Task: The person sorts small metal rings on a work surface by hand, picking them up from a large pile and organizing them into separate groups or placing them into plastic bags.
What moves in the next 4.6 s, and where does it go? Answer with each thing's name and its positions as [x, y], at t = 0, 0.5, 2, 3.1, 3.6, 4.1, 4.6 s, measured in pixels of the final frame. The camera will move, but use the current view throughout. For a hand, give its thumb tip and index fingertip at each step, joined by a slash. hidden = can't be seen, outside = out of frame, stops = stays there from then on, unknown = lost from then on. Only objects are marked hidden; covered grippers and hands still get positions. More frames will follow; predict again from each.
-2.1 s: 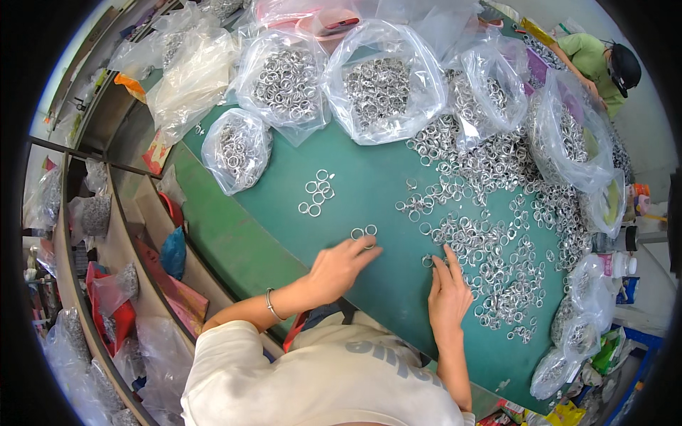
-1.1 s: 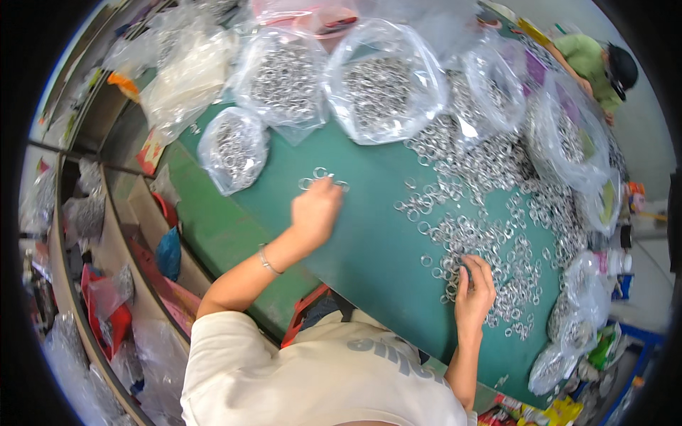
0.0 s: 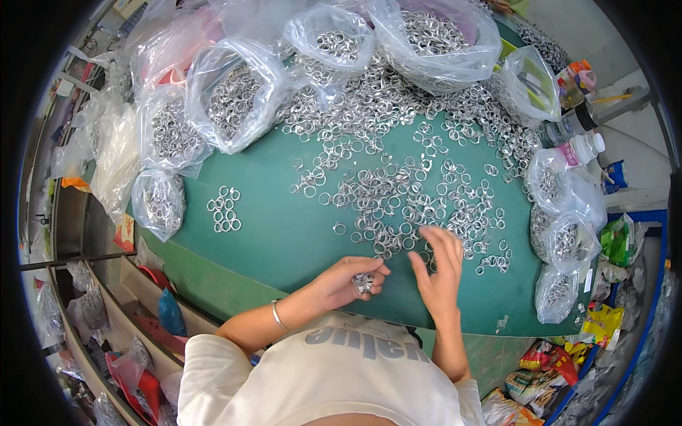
small bunch of silver rings: [362, 282] [349, 279] [276, 182] hidden hidden hidden hidden
silver ring: hidden hidden hidden [360, 251] [373, 232] [354, 263] [355, 253]
left hand: [378, 256]/[385, 271] [363, 258]/[374, 252] [249, 165]/[275, 144] [316, 240]/[319, 218] [358, 255]/[364, 238] [351, 254]/[351, 240] [332, 267]/[336, 251]
right hand: [411, 256]/[423, 231] [443, 252]/[463, 231] [418, 274]/[416, 264] [432, 226]/[434, 207] [387, 248]/[383, 227] [365, 261]/[369, 253] [360, 262]/[361, 257]

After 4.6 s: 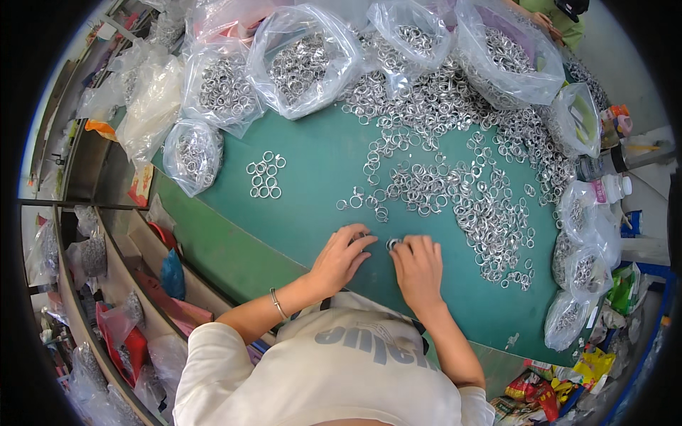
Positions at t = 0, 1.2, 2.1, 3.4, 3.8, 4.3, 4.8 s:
silver ring: [393, 245] [345, 238] hidden hidden hidden hidden hidden
left hand: [364, 255]/[373, 239] [316, 207]/[320, 194] [332, 181]/[350, 161] [339, 216]/[344, 196] [400, 202]/[412, 173] [411, 188]/[446, 173] [405, 211]/[418, 197]
right hand: [394, 255]/[397, 249] [348, 257]/[346, 243] [397, 278]/[403, 262] [406, 201]/[408, 181] [448, 208]/[457, 184] [408, 263]/[416, 236] [443, 253]/[446, 238]

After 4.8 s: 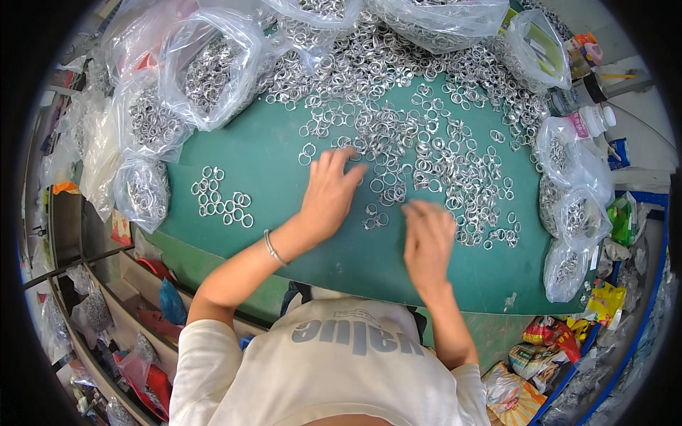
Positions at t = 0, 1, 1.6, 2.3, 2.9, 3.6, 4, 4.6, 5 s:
silver ring: hidden [400, 242] [400, 242] [341, 241] [257, 203] stops
silver ring: hidden hidden hidden hidden hidden hidden [288, 196] [274, 196] [274, 196]
left hand: [358, 189]/[368, 171] [371, 194]/[381, 181] [340, 232]/[346, 211] [338, 256]/[347, 244] [320, 213]/[326, 187] [360, 179]/[364, 169] [296, 209]/[296, 189] [330, 212]/[335, 194] [332, 202]/[338, 180]
right hand: [411, 224]/[410, 208] [417, 254]/[418, 247] [371, 225]/[376, 208] [384, 208]/[383, 189] [392, 199]/[388, 185] [415, 179]/[420, 168] [360, 213]/[365, 183] [381, 226]/[376, 206] [395, 188]/[398, 168]

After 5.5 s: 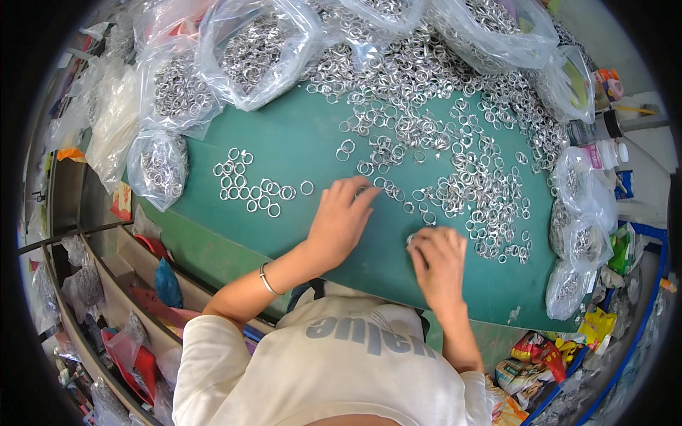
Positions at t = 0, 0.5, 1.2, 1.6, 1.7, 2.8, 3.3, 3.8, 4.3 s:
silver ring: hidden hidden hidden hidden hidden hidden hidden [520, 237] [453, 219]
silver ring: hidden hidden hidden hidden hidden hidden hidden [526, 260] [445, 263]
silver ring: [411, 241] [438, 276] [467, 271] [468, 272] [467, 278] [476, 287] stops
left hand: [368, 213]/[381, 191] [391, 261]/[407, 253] [465, 234]/[476, 225] [459, 274]/[473, 265] [455, 288]/[471, 278] [479, 226]/[497, 214] [499, 244]/[515, 237] [513, 241]/[515, 236] [441, 214]/[450, 208]
right hand: [414, 246]/[416, 239] [435, 281]/[440, 275] [490, 246]/[496, 242] [484, 285]/[490, 283] [483, 284]/[490, 281] [493, 287]/[499, 277] [510, 252]/[519, 244] [528, 262]/[529, 261] [450, 260]/[453, 257]

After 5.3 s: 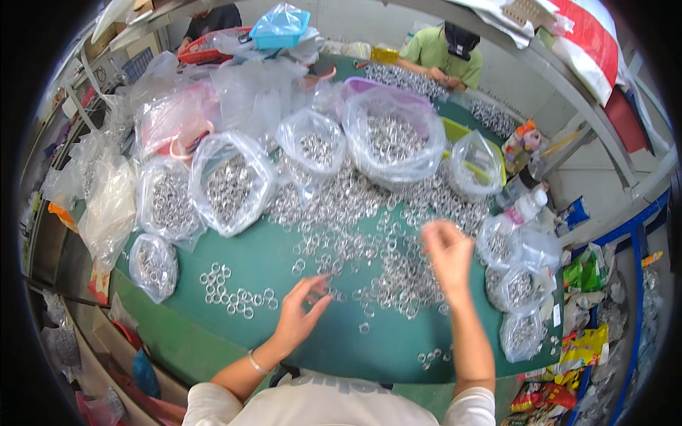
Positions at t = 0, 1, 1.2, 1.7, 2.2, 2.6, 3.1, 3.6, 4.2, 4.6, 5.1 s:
left hand: [325, 299]/[326, 282] [401, 310]/[417, 284] [385, 296]/[398, 272] [428, 261]/[429, 257] [399, 336]/[406, 331] [399, 343]/[407, 331] [396, 345]/[406, 332] [433, 242]/[435, 237] [385, 344]/[392, 336] [391, 362]/[404, 349] [376, 363]/[391, 355]
right hand: [423, 228]/[422, 229] [400, 314]/[415, 292] [432, 310]/[432, 306] [434, 317]/[436, 317] [452, 294]/[454, 292] [415, 337]/[417, 336] [422, 328]/[423, 325] [448, 245]/[450, 241] [411, 341]/[414, 334] [440, 322]/[444, 313] [438, 350]/[438, 340]

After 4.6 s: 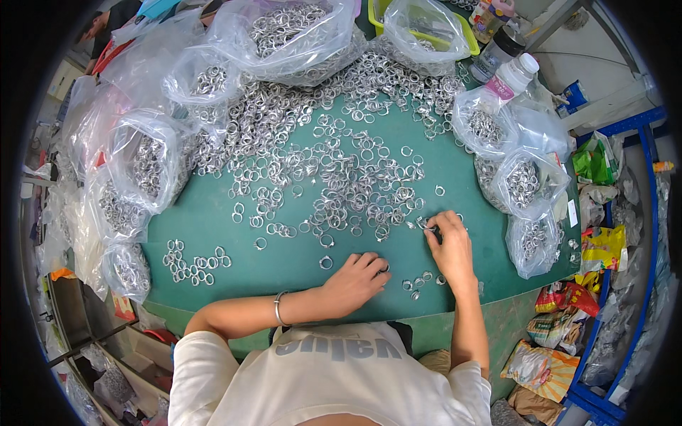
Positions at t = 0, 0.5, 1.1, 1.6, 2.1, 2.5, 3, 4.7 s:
small cluster of silver rings: hidden hidden hidden hidden hidden [272, 278] [249, 270] [192, 255]
left hand: [379, 293]/[390, 275] [361, 296]/[375, 285] [349, 299]/[366, 293] [329, 308]/[346, 303] [293, 295]/[302, 282] [248, 263]/[235, 246] [178, 254]/[171, 242] [195, 258]/[181, 245]
right hand: [428, 234]/[431, 222] [431, 271]/[428, 259] [425, 219]/[426, 214] [427, 224]/[431, 223] [339, 277]/[339, 269] [325, 281]/[319, 263] [248, 288]/[236, 253] [220, 201]/[213, 180]

